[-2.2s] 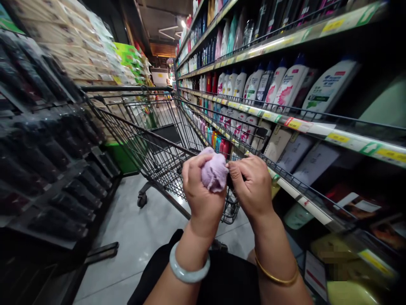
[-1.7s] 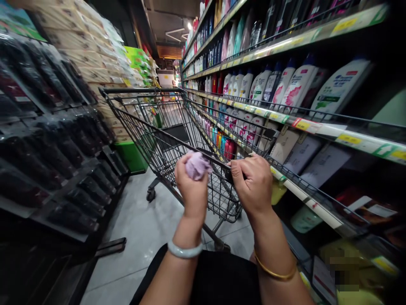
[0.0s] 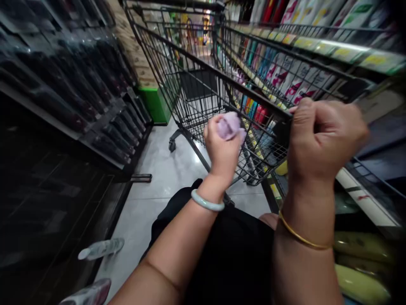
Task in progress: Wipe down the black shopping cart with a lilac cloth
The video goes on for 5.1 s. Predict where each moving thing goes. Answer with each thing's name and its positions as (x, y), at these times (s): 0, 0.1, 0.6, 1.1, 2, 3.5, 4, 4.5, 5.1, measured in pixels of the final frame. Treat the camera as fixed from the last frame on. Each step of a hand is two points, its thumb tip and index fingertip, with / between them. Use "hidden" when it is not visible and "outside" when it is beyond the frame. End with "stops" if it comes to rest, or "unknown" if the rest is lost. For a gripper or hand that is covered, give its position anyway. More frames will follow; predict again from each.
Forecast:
lilac cloth: (230, 126) (262, 138) (254, 137) (240, 134) (211, 129) (224, 120) (286, 88) (304, 110) (280, 95)
black shopping cart: (222, 93) (214, 95) (209, 90) (208, 91) (211, 93) (226, 81) (327, 9) (272, 54) (272, 55)
left hand: (236, 132)/(226, 120) (261, 140)/(258, 124) (252, 137)/(247, 123) (249, 137)/(246, 124) (218, 133)/(207, 121) (241, 117)/(226, 102) (253, 133)/(271, 40) (257, 107)/(261, 93) (256, 111)/(258, 114)
right hand: (305, 102)/(288, 129) (307, 101)/(288, 126) (294, 104)/(279, 125) (291, 107)/(274, 119) (305, 106)/(281, 109) (239, 119)/(242, 102) (263, 186)/(231, 98) (289, 119)/(307, 84) (273, 119)/(279, 92)

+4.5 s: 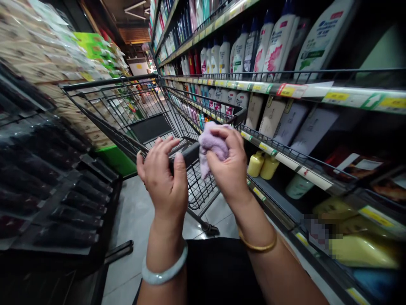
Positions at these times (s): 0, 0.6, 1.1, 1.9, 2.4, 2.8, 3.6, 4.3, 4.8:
lilac cloth: (213, 146) (191, 144) (205, 143) (221, 148) (217, 149) (222, 149) (214, 154) (232, 143) (228, 144)
black shopping cart: (168, 127) (169, 126) (167, 132) (172, 133) (172, 135) (172, 135) (170, 136) (171, 139) (172, 140)
left hand: (179, 157)/(180, 145) (182, 158)/(187, 157) (181, 159)/(188, 153) (182, 158)/(191, 154) (184, 159)/(192, 154) (184, 160)/(191, 155) (176, 160)/(183, 161) unknown
right hand: (210, 152)/(202, 133) (197, 158)/(187, 145) (215, 150)/(212, 141) (216, 148)/(225, 137) (213, 143)/(221, 137) (217, 144)/(225, 138) (208, 148)/(215, 137) (227, 137)/(231, 127) (221, 140)/(224, 130)

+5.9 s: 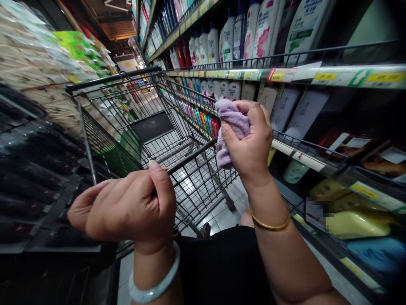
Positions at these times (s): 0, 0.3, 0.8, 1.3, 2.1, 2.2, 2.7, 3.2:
lilac cloth: (231, 127) (206, 134) (200, 139) (210, 135) (214, 131) (213, 130) (202, 138) (198, 142)
black shopping cart: (159, 144) (160, 140) (165, 128) (164, 130) (176, 123) (177, 122) (179, 117) (169, 124)
left hand: (152, 174)/(161, 184) (142, 168)/(153, 176) (188, 149)/(185, 133) (172, 146)/(173, 153) (191, 136)/(194, 131) (190, 135)/(192, 131) (183, 130)/(184, 123) (189, 133)/(186, 130)
right hand: (222, 126)/(224, 109) (206, 136)/(202, 119) (195, 140)/(191, 124) (211, 132)/(209, 115) (220, 124)/(224, 112) (217, 125)/(221, 115) (206, 134)/(209, 128) (195, 143)/(197, 137)

